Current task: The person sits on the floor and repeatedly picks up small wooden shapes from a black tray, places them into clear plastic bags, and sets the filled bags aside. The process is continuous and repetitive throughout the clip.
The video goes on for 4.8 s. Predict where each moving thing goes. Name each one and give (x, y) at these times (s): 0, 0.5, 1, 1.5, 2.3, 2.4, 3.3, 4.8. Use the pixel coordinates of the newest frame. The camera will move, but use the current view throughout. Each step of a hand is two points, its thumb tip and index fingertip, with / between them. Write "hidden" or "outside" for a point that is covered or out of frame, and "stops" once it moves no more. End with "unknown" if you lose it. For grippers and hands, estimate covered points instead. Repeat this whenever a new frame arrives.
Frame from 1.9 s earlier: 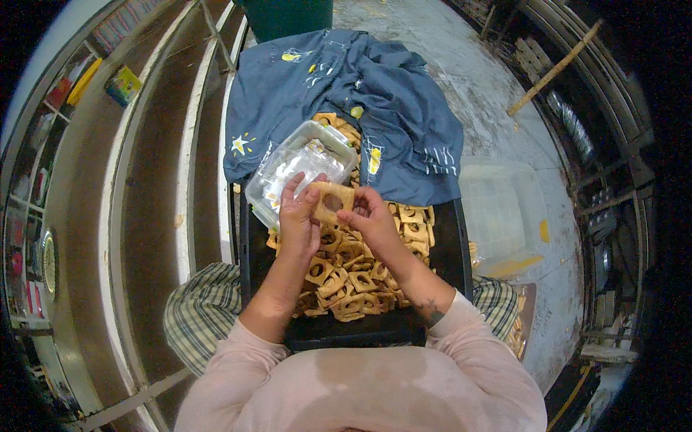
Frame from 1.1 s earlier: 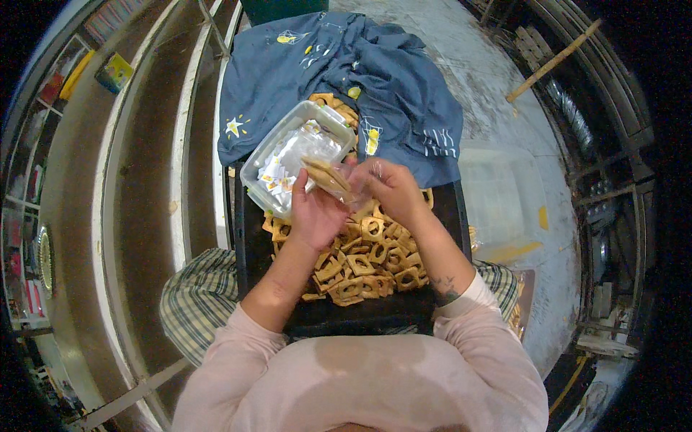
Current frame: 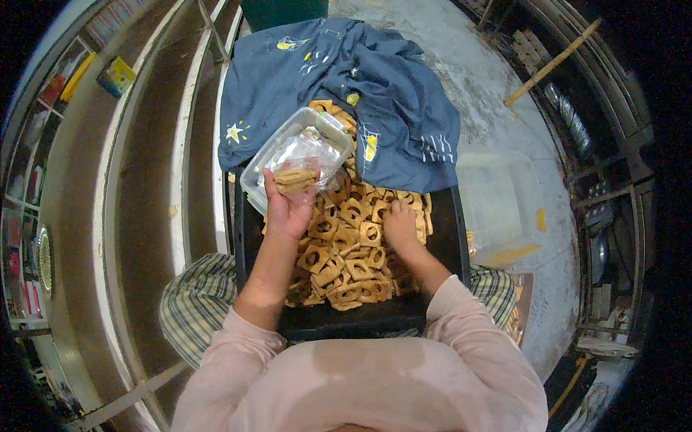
clear plastic bag of wooden shapes: (301, 180) (302, 181) (299, 179) (317, 182) (324, 184) (330, 184) (303, 175) (323, 187)
square wooden shape with hole: hidden (369, 183) (363, 170) (320, 184) (321, 180) (320, 173) (296, 164) hidden
square wooden shape with hole: hidden hidden hidden hidden hidden hidden (367, 177) (317, 176)
left hand: (261, 169)/(288, 161) (258, 176)/(282, 161) (257, 173)/(280, 162) (274, 175)/(302, 162) (294, 171)/(312, 162) (298, 172)/(317, 165) (270, 168)/(291, 163) (299, 176)/(307, 160)
right hand: (385, 217)/(387, 215) (381, 186)/(367, 183) (368, 177)/(366, 165) (340, 201)/(341, 184) (350, 195)/(344, 179) (349, 195)/(341, 183) (377, 190)/(375, 173) (353, 203)/(350, 194)

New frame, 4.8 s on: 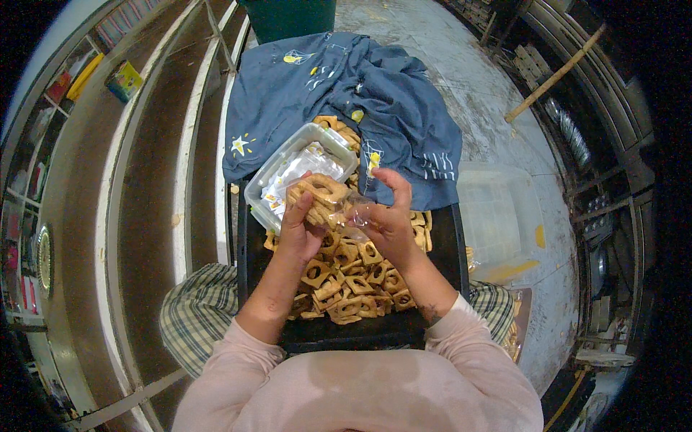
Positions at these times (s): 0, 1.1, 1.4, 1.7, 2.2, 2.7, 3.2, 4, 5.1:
clear plastic bag of wooden shapes: (327, 203) (329, 222) (301, 214) (239, 188) (255, 189) (282, 191) (294, 196) (302, 207) (487, 257)
small white paper label: hidden hidden hidden hidden hidden (304, 176) (312, 185) (309, 201) hidden
left hand: (304, 191)/(312, 175) (325, 200)/(329, 182) (295, 203)/(305, 191) (213, 180)/(231, 173) (225, 181)/(250, 172) (249, 183)/(275, 174) (265, 189)/(292, 177) (283, 218)/(297, 181) (471, 269)/(477, 254)
right hand: (356, 219)/(354, 211) (333, 245)/(335, 186) (308, 235)/(292, 182) (293, 197)/(288, 173) (297, 189)/(300, 185) (321, 175)/(319, 168) (323, 185)/(326, 185) (344, 211)/(337, 202) (495, 234)/(496, 234)

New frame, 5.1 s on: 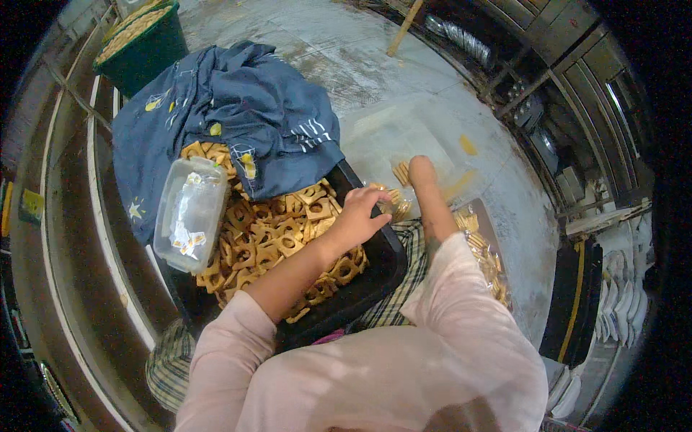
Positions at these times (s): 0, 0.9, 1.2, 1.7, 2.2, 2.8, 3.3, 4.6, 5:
clear plastic bag of wooden shapes: (402, 173) (419, 187) stops
small clear plastic bag: hidden (196, 208) (199, 234) (232, 250) (241, 251) (211, 232) (210, 252) (220, 257) (223, 258)
left hand: (388, 218)/(387, 199) (172, 202)/(176, 205) (169, 225)/(174, 220) (227, 235)/(223, 221) (213, 229)/(225, 233) (199, 227)/(213, 213) (180, 246)/(190, 233) (189, 252)/(202, 236) (193, 253)/(206, 238)
right hand: (412, 167)/(413, 167) (209, 210)/(209, 188) (206, 222)/(199, 221) (235, 235)/(235, 229) (237, 221)/(239, 231) (220, 253)/(192, 222) (261, 314)/(234, 297) (288, 225)/(289, 213) (290, 227)/(287, 219)

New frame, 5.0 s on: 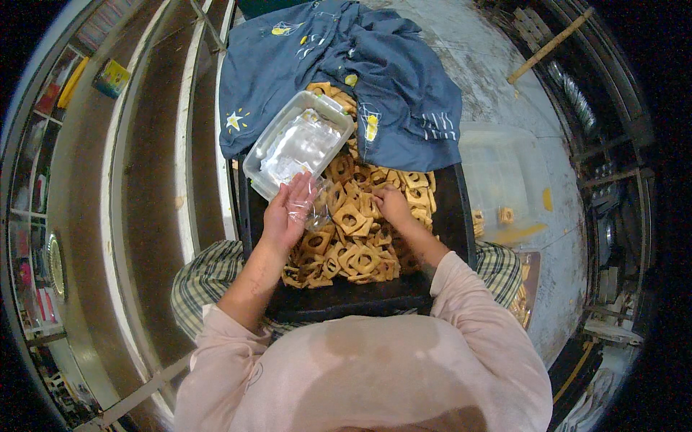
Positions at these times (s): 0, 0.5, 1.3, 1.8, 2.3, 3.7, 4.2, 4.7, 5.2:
small clear plastic bag: (309, 201) (310, 199) (289, 190) (309, 192) (317, 194) (362, 186) (312, 187) (315, 191) (286, 181)
square wooden shape with hole: hidden hidden (346, 183) (339, 184) (328, 196) (361, 188) (304, 184) (308, 188) (285, 181)
left hand: (282, 184)/(300, 175) (277, 185)/(294, 174) (258, 182)/(277, 163) (293, 178)/(285, 162) (314, 185)/(298, 171) (320, 188)/(364, 219) (274, 179)/(320, 166) (296, 181)/(299, 164) (252, 172)/(275, 161)
right hand: (375, 199)/(375, 190) (370, 209)/(372, 202) (355, 185)/(352, 175) (345, 190)/(344, 180) (329, 202)/(337, 188) (369, 171)/(374, 170) (348, 202)/(356, 195) (345, 199)/(339, 182) (338, 231)/(339, 222)

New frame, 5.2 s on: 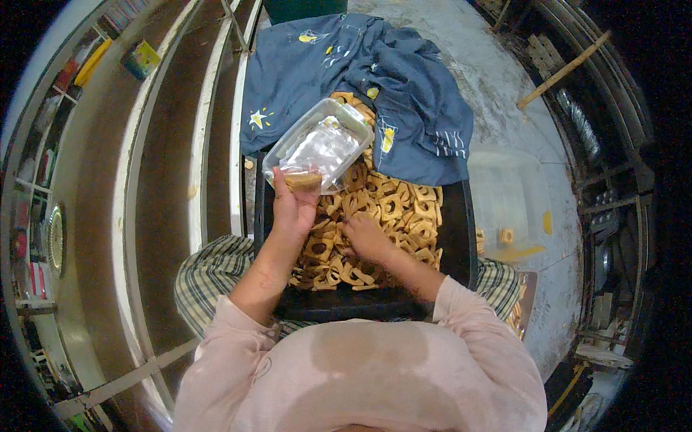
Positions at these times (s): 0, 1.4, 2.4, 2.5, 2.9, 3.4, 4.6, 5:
small clear plastic bag: (304, 181) (307, 180) (342, 200) (339, 196) (331, 189) (326, 183) (306, 177) (305, 177)
square wooden shape with hole: hidden (361, 182) (334, 191) (333, 189) (326, 185) (317, 176) (300, 165) (300, 166)
left hand: (273, 168)/(294, 161) (273, 176)/(297, 162) (312, 177)/(323, 170) (313, 178)/(325, 172) (304, 173)/(322, 173) (301, 173)/(312, 170) (276, 165)/(294, 161) (277, 167)/(292, 162)
right hand: (347, 236)/(349, 227) (376, 196)/(377, 168) (355, 206)/(348, 194) (354, 204)/(350, 193) (358, 197)/(345, 188) (353, 197)/(346, 181) (350, 211)/(347, 201) (380, 183)/(380, 178)

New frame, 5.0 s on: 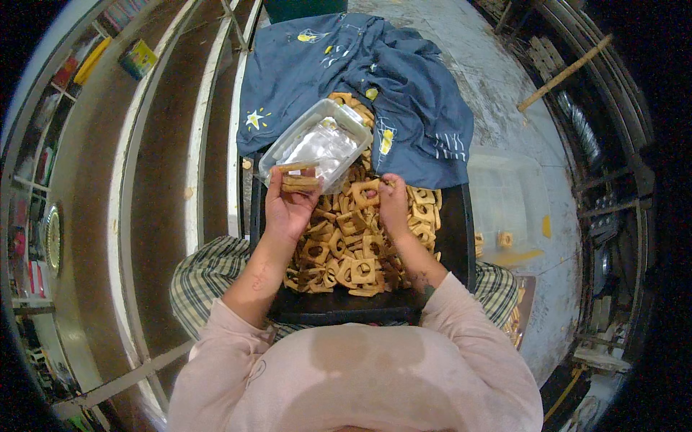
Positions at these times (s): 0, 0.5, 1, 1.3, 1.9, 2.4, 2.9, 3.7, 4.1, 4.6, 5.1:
small clear plastic bag: (302, 179) (316, 184) (315, 183) (321, 185) (336, 199) (317, 189) (303, 190) (290, 184) (284, 183) stops
square wooden shape with hole: (296, 167) (311, 173) (309, 172) (310, 175) hidden hidden hidden hidden hidden hidden hidden
square wooden shape with hole: (367, 193) (361, 187) (368, 180) (351, 190) (333, 195) hidden hidden hidden hidden hidden hidden
left hand: (273, 169)/(289, 163) (289, 174)/(302, 168) (287, 175)/(301, 169) (292, 175)/(305, 170) (310, 181)/(312, 172) (310, 180)/(309, 166) (300, 177)/(291, 174) (261, 173)/(278, 170) (252, 176)/(272, 169) stops
right hand: (379, 186)/(378, 181) (380, 181)/(376, 170) (379, 192)/(384, 179) (371, 198)/(375, 185) (353, 210)/(354, 199) (337, 199)/(346, 187) (327, 122)/(325, 119) (326, 161)/(327, 158) (314, 157)/(314, 157) (314, 159)/(315, 159) (308, 172)/(310, 171)

